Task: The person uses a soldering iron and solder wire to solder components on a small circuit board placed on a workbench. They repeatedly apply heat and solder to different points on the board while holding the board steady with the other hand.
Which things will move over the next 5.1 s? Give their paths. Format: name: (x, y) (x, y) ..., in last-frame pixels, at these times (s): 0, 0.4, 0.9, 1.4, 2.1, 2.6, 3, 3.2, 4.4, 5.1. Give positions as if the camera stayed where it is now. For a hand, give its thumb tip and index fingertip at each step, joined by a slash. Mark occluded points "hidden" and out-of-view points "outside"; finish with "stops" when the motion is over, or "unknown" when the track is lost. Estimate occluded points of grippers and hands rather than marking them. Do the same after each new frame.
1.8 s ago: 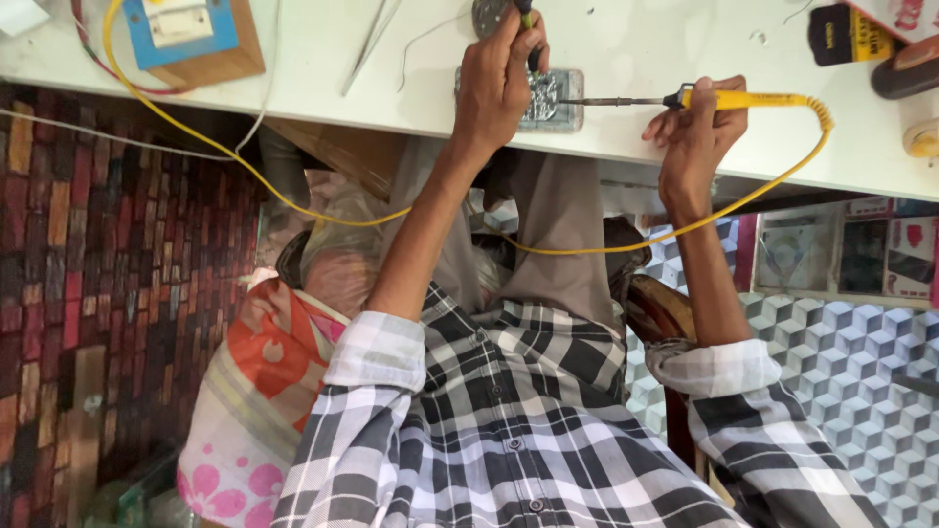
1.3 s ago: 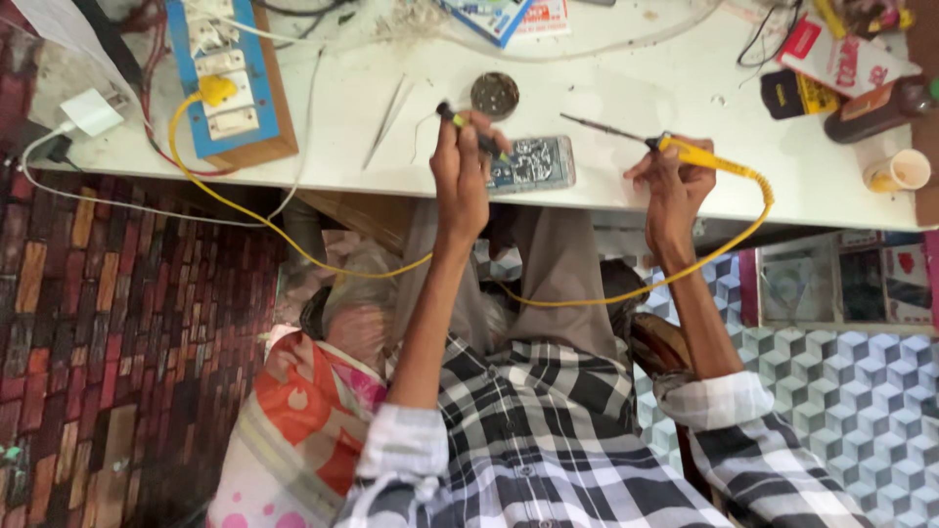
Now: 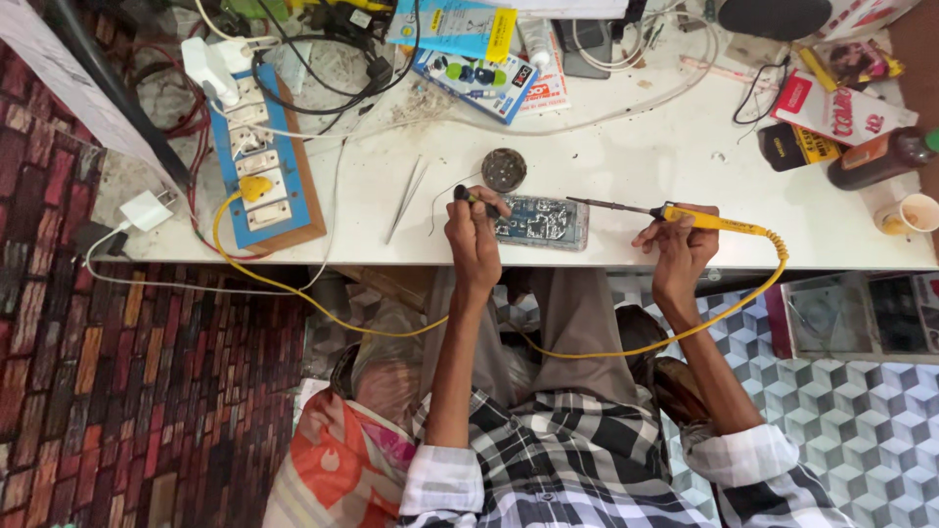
yellow soldering iron: (676, 214) (675, 215) (671, 216) (663, 220) (676, 204) (697, 210) (677, 205) (664, 207) (668, 206) (672, 205)
black and green screwdriver: (481, 204) (480, 208) (472, 208) (472, 208) (504, 210) (506, 208) (502, 210) (503, 209) (501, 209) (495, 213)
left hand: (477, 200)/(491, 199) (478, 206)/(490, 205) (470, 206)/(485, 203) (477, 210)/(486, 207) (505, 212)/(514, 206) (510, 208)/(519, 205) (506, 209)/(516, 210) stops
right hand: (689, 212)/(677, 210) (688, 213)/(676, 211) (693, 214)/(677, 214) (681, 216)/(664, 219) (676, 209)/(672, 200) (711, 195)/(698, 209) (690, 189)/(673, 206) (681, 193)/(667, 206) (684, 191)/(667, 205) (685, 200)/(666, 202)

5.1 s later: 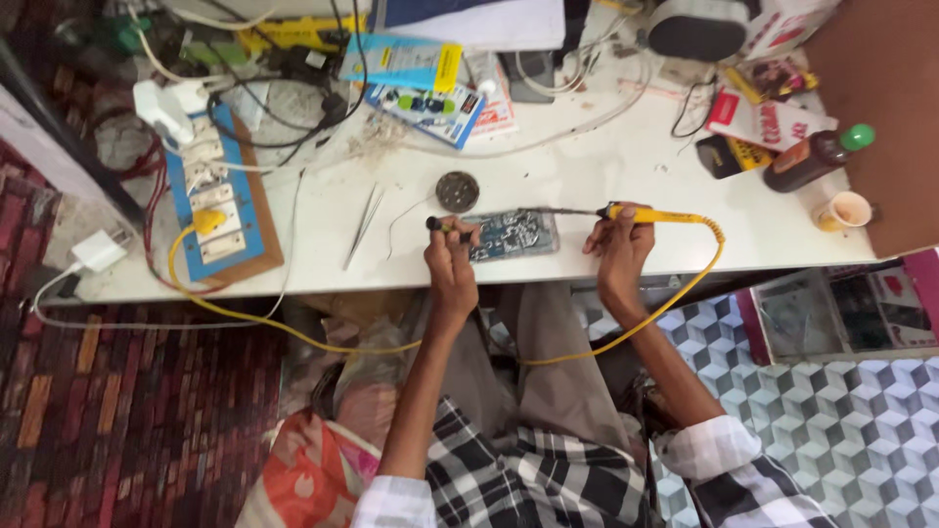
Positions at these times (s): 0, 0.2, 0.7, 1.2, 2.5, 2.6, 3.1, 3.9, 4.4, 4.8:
yellow soldering iron: (619, 213) (617, 209) (618, 216) (615, 218) (611, 220) (604, 223) (585, 221) (567, 199) (556, 194) (565, 190)
black and green screwdriver: (450, 232) (452, 234) (451, 218) (447, 212) (445, 213) (447, 213) (445, 202) stops
left hand: (454, 228)/(466, 230) (454, 229)/(467, 234) (455, 218)/(466, 219) (450, 212)/(460, 217) (446, 213)/(454, 206) (445, 210)/(451, 203) (446, 204)/(452, 204) (446, 215)/(449, 205) stops
right hand: (629, 207)/(614, 211) (631, 204)/(616, 213) (632, 206)/(614, 216) (629, 215)/(613, 218) (629, 201)/(615, 214) (622, 204)/(608, 212) (596, 209)/(586, 217) (562, 184)/(570, 199) (543, 185)/(559, 199) (559, 180)/(563, 193)

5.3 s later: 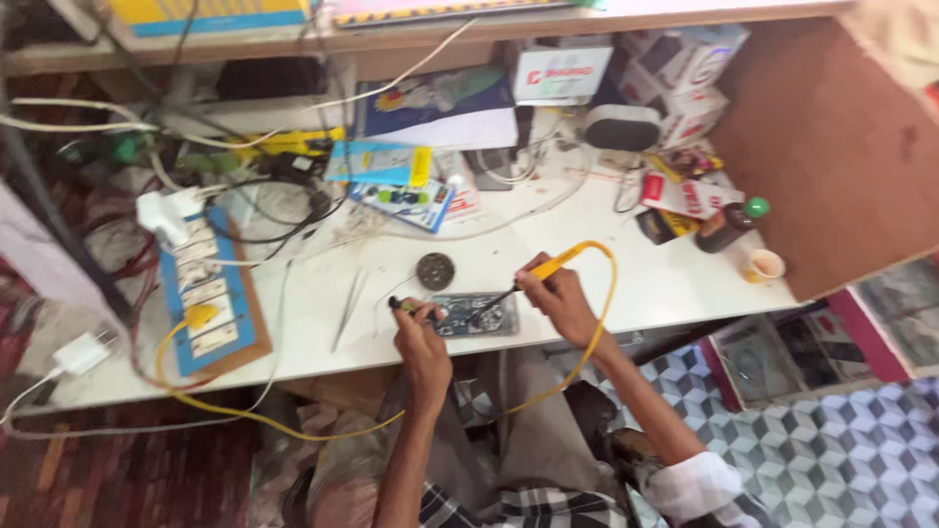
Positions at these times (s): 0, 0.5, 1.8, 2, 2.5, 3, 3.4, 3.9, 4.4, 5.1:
yellow soldering iron: (530, 277) (527, 286) (516, 247) (536, 260) (547, 292) (544, 278) (552, 304) (585, 303) (587, 301) (554, 297)
black and green screwdriver: (415, 311) (414, 324) (423, 303) (423, 303) (428, 297) (426, 294) (422, 299) stops
right hand: (520, 274)/(524, 290) (514, 270)/(520, 283) (505, 232)/(517, 250) (531, 243)/(535, 263) (543, 279)/(542, 292) (539, 267)/(539, 278) (551, 291)/(546, 301) (603, 289)/(586, 312) (606, 288)/(586, 309) (556, 284)/(549, 297)

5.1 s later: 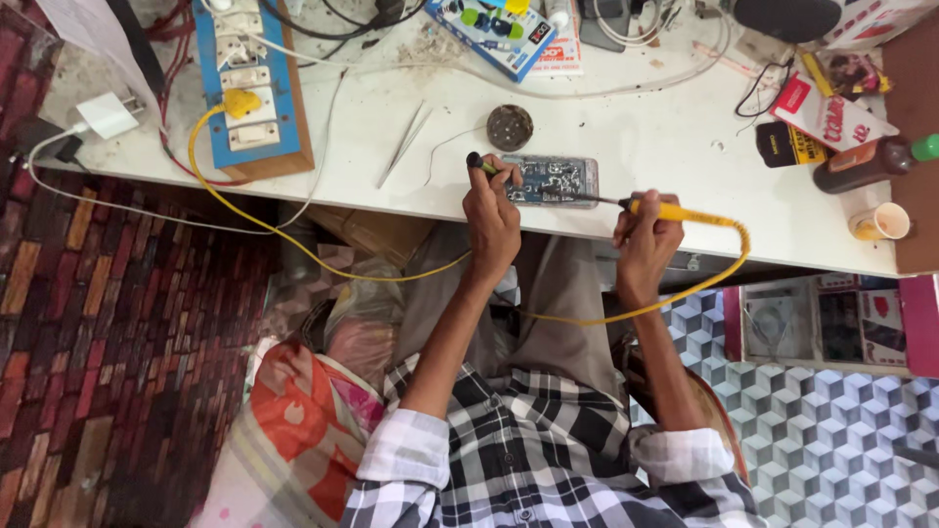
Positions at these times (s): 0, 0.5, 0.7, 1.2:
yellow soldering iron: (643, 207) (638, 187) (639, 196) (637, 183)
right hand: (655, 193)/(636, 204) (652, 168)/(635, 191) (653, 179)/(635, 199) (647, 168)/(636, 187)

